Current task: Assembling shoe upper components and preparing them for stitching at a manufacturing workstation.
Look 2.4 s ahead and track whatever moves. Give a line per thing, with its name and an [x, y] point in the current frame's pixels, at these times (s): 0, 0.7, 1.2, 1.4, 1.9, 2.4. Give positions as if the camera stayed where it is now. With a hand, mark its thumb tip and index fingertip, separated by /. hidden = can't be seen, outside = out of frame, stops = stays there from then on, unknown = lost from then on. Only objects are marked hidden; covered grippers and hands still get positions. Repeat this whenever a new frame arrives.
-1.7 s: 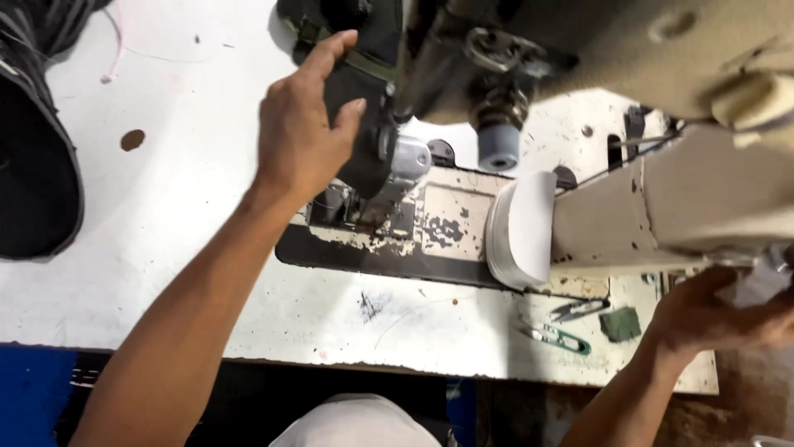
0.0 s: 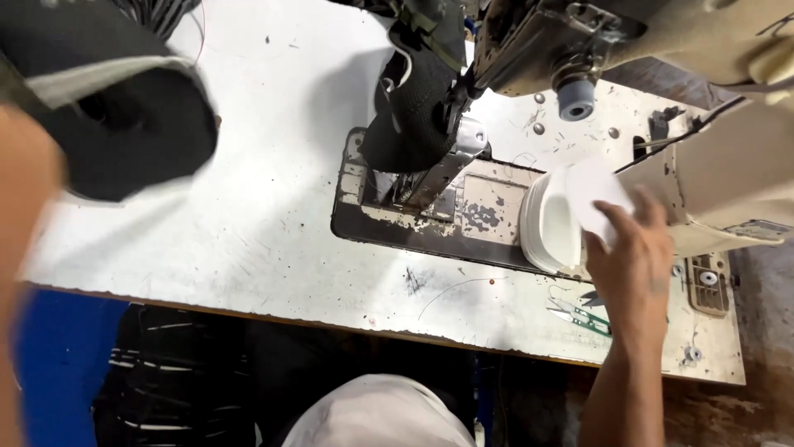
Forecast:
black shoe upper with green trim: hidden [310, 202] [293, 224] [294, 232] [314, 245] [379, 228]
white half-moon insert: [598, 199] [401, 428] [419, 267] [332, 221] [336, 229] hidden
right hand: [578, 239]/[582, 216] [429, 412]/[419, 401] [431, 283]/[432, 277] [362, 239]/[363, 225] [354, 296]/[348, 274] [414, 259]/[417, 206]

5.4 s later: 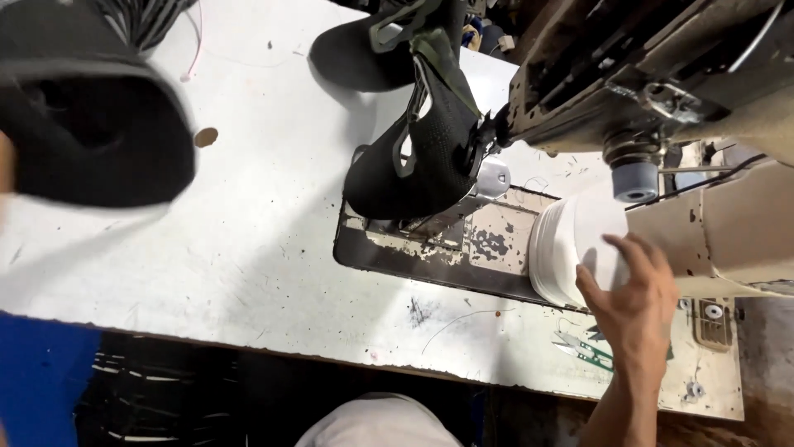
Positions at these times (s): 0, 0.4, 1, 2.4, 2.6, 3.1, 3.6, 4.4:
black shoe upper with green trim: [99, 127] [258, 237] [279, 282] [434, 248] [421, 223] [413, 188] [431, 156] [434, 146]
white half-moon insert: [600, 238] [564, 283] [374, 280] hidden hidden hidden hidden hidden
left hand: [215, 212]/[170, 164] [299, 320]/[284, 301] [258, 323]/[254, 303] [436, 217]/[430, 175] [431, 181]/[394, 114] [426, 215]/[427, 166] [436, 152]/[436, 108] [240, 119]/[219, 72]
right hand: [578, 274]/[607, 239] [545, 320]/[571, 278] [393, 312]/[397, 302] [469, 295]/[467, 236] [441, 279]/[462, 250] [452, 233]/[476, 214] [777, 314]/outside [552, 281]/[575, 265]

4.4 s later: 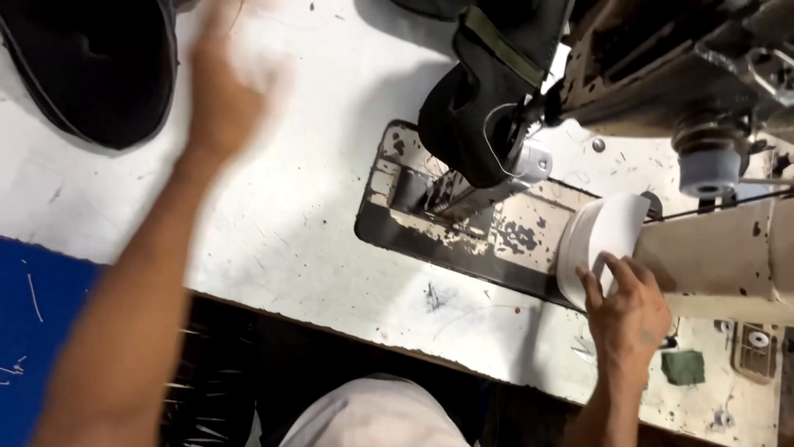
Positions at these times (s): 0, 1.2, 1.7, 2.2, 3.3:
black shoe upper with green trim: hidden [173, 54] [294, 186] [313, 254] [489, 233]
white half-moon insert: [615, 238] [502, 311] [485, 319] [370, 236] hidden
left hand: [277, 70]/[259, 18] [171, 118]/[139, 72] [287, 258]/[290, 256] [304, 296]/[301, 272] [492, 234]/[488, 184]
right hand: [579, 273]/[606, 259] [507, 354]/[511, 284] [490, 335]/[493, 317] [395, 265]/[400, 256] [509, 277]/[515, 222]

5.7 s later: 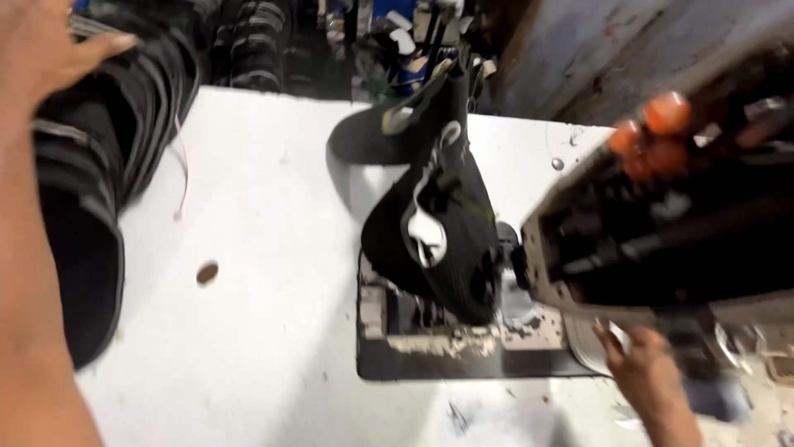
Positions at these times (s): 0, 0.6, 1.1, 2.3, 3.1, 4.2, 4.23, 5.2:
black shoe upper with green trim: hidden hidden [187, 390] [345, 439] [338, 402] [434, 314] [430, 313] [435, 234]
white half-moon insert: hidden [627, 333] [620, 343] [493, 410] [367, 386] hidden hidden hidden
stack of black shoe uppers: hidden [138, 204] [145, 304] stops
right hand: [593, 347]/[614, 334] [636, 357]/[682, 343] [611, 399]/[653, 340] [517, 429]/[517, 416] [389, 446]/[377, 385] [474, 354]/[495, 322] [472, 350]/[494, 319] unknown

